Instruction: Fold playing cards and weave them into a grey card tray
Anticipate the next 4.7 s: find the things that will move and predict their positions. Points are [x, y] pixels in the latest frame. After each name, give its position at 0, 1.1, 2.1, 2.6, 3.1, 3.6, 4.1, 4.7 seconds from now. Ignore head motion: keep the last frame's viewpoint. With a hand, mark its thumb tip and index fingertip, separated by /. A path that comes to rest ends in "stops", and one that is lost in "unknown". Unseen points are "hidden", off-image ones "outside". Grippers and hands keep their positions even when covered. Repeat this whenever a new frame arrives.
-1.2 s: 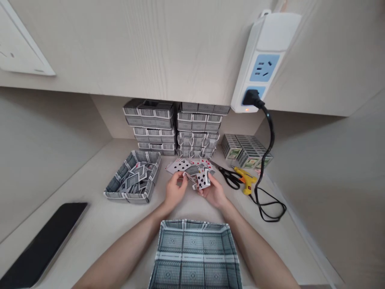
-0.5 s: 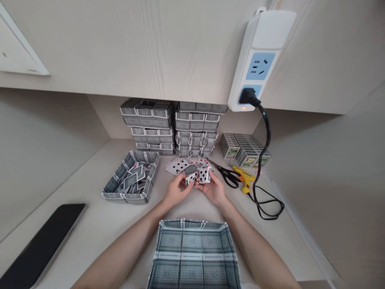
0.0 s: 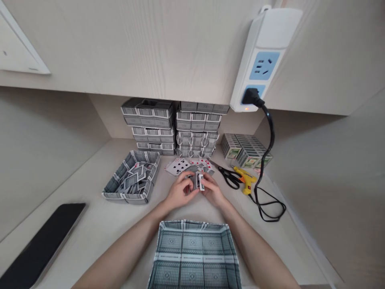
left hand: [196, 191]/[192, 192] [198, 193]/[197, 175] [195, 192]/[198, 174] [196, 193]/[197, 175] [196, 192]/[197, 174] [197, 193]/[197, 175] [199, 195]/[199, 176] [200, 198]/[202, 178]
right hand: [202, 181]/[200, 176] [198, 181]/[196, 180] [197, 182]/[194, 181] [197, 182]/[194, 179] [197, 182]/[194, 181] [197, 184]/[194, 177] [197, 186]/[193, 178] [198, 188]/[195, 178]

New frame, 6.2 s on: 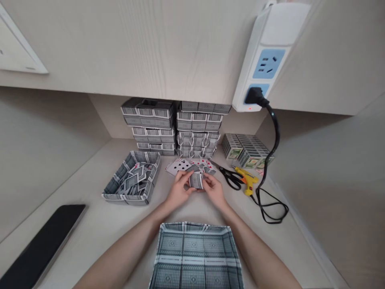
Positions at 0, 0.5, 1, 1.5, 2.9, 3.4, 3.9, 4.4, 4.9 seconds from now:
left hand: [195, 188]/[194, 172] [191, 188]/[195, 173] [188, 187]/[192, 171] [194, 188]/[195, 173] [197, 191]/[197, 176] [195, 191]/[198, 175] [198, 196]/[202, 180] [198, 190]/[194, 184] [195, 186]/[194, 185]
right hand: [202, 180]/[202, 174] [199, 184]/[202, 184] [200, 184]/[198, 180] [200, 184]/[198, 178] [199, 184]/[198, 186] [198, 187]/[196, 183] [196, 188]/[195, 186] [201, 181]/[197, 193] [200, 180]/[198, 192]

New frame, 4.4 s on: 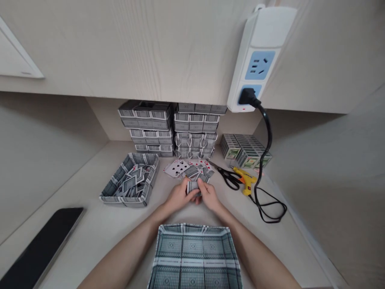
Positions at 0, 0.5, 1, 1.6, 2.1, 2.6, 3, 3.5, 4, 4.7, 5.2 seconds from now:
folded spade playing card: [194, 187] [194, 189] [193, 190] [193, 186] [193, 188] [198, 187] [195, 186] [193, 192] [194, 192] [194, 190] [198, 178]
folded grey-backed playing card: [193, 187] [194, 189] [193, 190] [193, 186] [193, 188] [197, 187] [195, 186] [193, 192] [194, 192] [194, 190] [198, 178]
left hand: [196, 191]/[192, 185] [193, 187]/[192, 186] [191, 185]/[190, 186] [189, 182]/[186, 187] [191, 181]/[188, 188] [195, 186]/[192, 196] [193, 186]/[191, 194] [192, 183]/[190, 187] [192, 183]/[190, 187] [191, 183]/[188, 185] [186, 180]/[185, 169]
right hand: [199, 181]/[195, 194] [198, 181]/[196, 192] [193, 186]/[194, 190] [190, 192]/[193, 195] [198, 181]/[195, 193] [202, 178]/[196, 192] [199, 180]/[197, 194] [194, 186]/[196, 197] [196, 182]/[196, 199] [197, 182]/[197, 196] [203, 178]/[201, 181]

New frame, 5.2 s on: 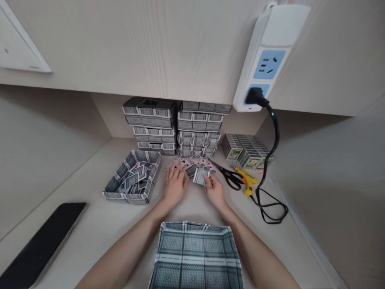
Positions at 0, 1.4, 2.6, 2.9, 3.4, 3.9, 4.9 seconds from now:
folded spade playing card: [200, 177] [194, 188] [194, 191] stops
folded grey-backed playing card: [200, 177] [194, 188] [194, 191] stops
flat spade playing card: [182, 165] [182, 171] [195, 177] [195, 179] [194, 177] [196, 181] [202, 172]
flat club playing card: hidden hidden [181, 164] [179, 168] [177, 171] [180, 170] [190, 180]
left hand: [188, 179]/[187, 167] [182, 181]/[186, 175] [184, 179]/[186, 166] [180, 177]/[181, 170] [181, 179]/[182, 178] [177, 176]/[182, 167] [184, 180]/[190, 180]
right hand: [205, 177]/[203, 180] [201, 184]/[199, 182] [202, 184]/[197, 176] [198, 185]/[195, 179] [199, 183]/[197, 177] [203, 179]/[200, 192] [203, 178]/[204, 173]

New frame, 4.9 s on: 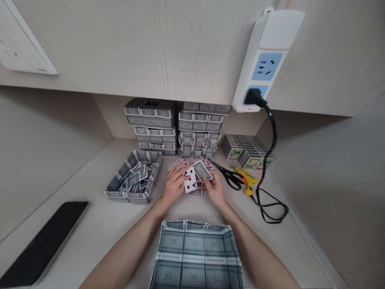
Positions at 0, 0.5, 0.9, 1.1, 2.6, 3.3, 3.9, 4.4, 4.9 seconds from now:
flat spade playing card: [203, 172] [197, 175] [195, 177] [196, 176] [194, 190] [194, 191] [194, 190] [196, 187] [197, 189]
flat club playing card: [190, 180] [188, 180] [190, 183] [186, 187] [194, 193] [194, 194] [194, 193] stops
left hand: [185, 180]/[191, 180] [182, 177]/[187, 176] [183, 181]/[188, 178] [183, 179]/[189, 179] [190, 189]/[184, 197] [190, 190]/[189, 194] [190, 190]/[189, 193] [188, 187]/[186, 194] [194, 189]/[192, 192]
right hand: [203, 178]/[204, 173] [203, 181]/[201, 178] [203, 182]/[200, 177] [200, 183]/[203, 173] [198, 189]/[195, 188] [199, 190]/[193, 190] [198, 190]/[194, 189] stops

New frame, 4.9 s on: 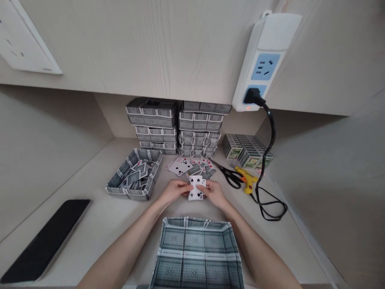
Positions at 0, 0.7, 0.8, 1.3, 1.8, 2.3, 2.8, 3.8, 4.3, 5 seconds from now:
left hand: [194, 188]/[192, 190] [194, 186]/[189, 193] [194, 185]/[188, 193] [191, 183]/[187, 194] [190, 181]/[188, 191] [189, 181]/[186, 194] [192, 184]/[187, 195] [191, 183]/[187, 194] [193, 185]/[193, 192] [195, 188]/[194, 193]

